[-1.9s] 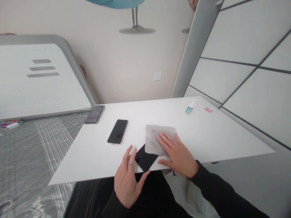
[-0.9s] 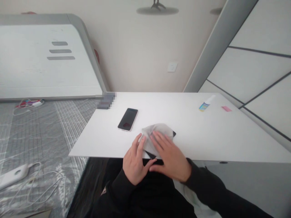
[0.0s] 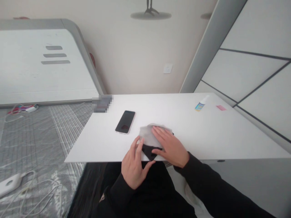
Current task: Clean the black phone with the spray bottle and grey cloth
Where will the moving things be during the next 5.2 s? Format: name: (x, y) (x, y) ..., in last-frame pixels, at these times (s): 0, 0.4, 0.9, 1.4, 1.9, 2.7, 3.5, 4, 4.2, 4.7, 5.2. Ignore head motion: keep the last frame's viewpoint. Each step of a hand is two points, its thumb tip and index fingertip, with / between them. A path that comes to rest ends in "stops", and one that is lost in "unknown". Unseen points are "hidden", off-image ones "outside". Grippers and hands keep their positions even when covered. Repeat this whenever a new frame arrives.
grey cloth: (154, 136) (159, 134) (161, 136) (161, 135) (155, 142) (153, 147) (159, 140) (153, 148) (163, 137) (160, 139) (148, 152)
left hand: (152, 159)/(143, 140) (153, 159)/(143, 140) (152, 157)/(138, 139) (150, 156)/(145, 143) (149, 152)/(152, 152) (147, 151)/(149, 154) (150, 150)/(152, 147) (147, 151)/(152, 150) (151, 151)/(153, 147) (151, 150)/(152, 146) (148, 151)/(150, 150)
right hand: (147, 159)/(149, 134) (152, 157)/(154, 134) (155, 153)/(158, 131) (155, 152)/(161, 128) (151, 167)/(151, 136) (157, 155)/(147, 143) (152, 137)/(153, 141) (150, 140)/(151, 144) (158, 131)/(157, 136) (154, 132)/(149, 134) (144, 141)/(143, 141)

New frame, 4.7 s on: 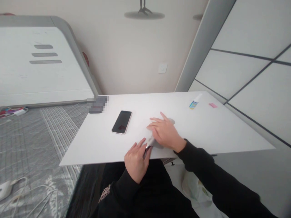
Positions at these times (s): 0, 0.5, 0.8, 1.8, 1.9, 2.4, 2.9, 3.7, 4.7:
black phone: (151, 145) (153, 139) (153, 141) (149, 145) (152, 139) (149, 142) (151, 143) stops
grey cloth: (157, 137) (145, 150) (150, 144) (154, 139) (146, 149) (156, 135) (150, 142) (148, 144) (148, 140)
left hand: (148, 148)/(149, 144) (145, 149)/(146, 148) (146, 148)/(148, 147) (147, 148)/(148, 147) (146, 149)/(147, 151) (147, 147)/(147, 147) (147, 149)/(148, 147) (147, 150)/(148, 149) (148, 147)/(150, 152)
right hand: (150, 130)/(146, 132) (141, 139)/(139, 139) (146, 134)/(144, 137) (146, 129)/(142, 131) (142, 138)/(138, 139) (148, 127)/(143, 129) (144, 133)/(139, 132) (144, 137)/(141, 138) (146, 128)/(140, 135)

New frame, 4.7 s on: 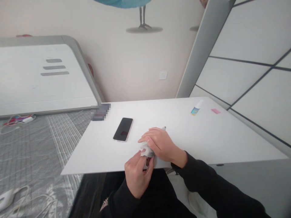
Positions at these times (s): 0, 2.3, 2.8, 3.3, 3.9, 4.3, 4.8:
grey cloth: (149, 149) (156, 151) (157, 146) (153, 155) (153, 152) (155, 148) (156, 148)
right hand: (147, 137)/(141, 143) (143, 141)/(147, 146) (149, 137)/(146, 141) (141, 147)/(136, 144) (146, 142)/(145, 141) (149, 140)/(154, 137) (149, 139)/(153, 139)

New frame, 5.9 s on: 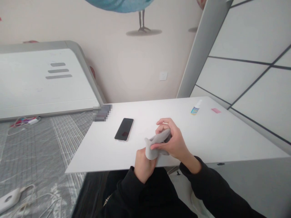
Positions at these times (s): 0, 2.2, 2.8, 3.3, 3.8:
grey cloth: (157, 144) (159, 152) (159, 147) (166, 144) (152, 136)
right hand: (147, 148)/(156, 127) (157, 150)/(147, 151) (159, 149)/(146, 141) (149, 150)/(160, 150) (150, 150)/(150, 145)

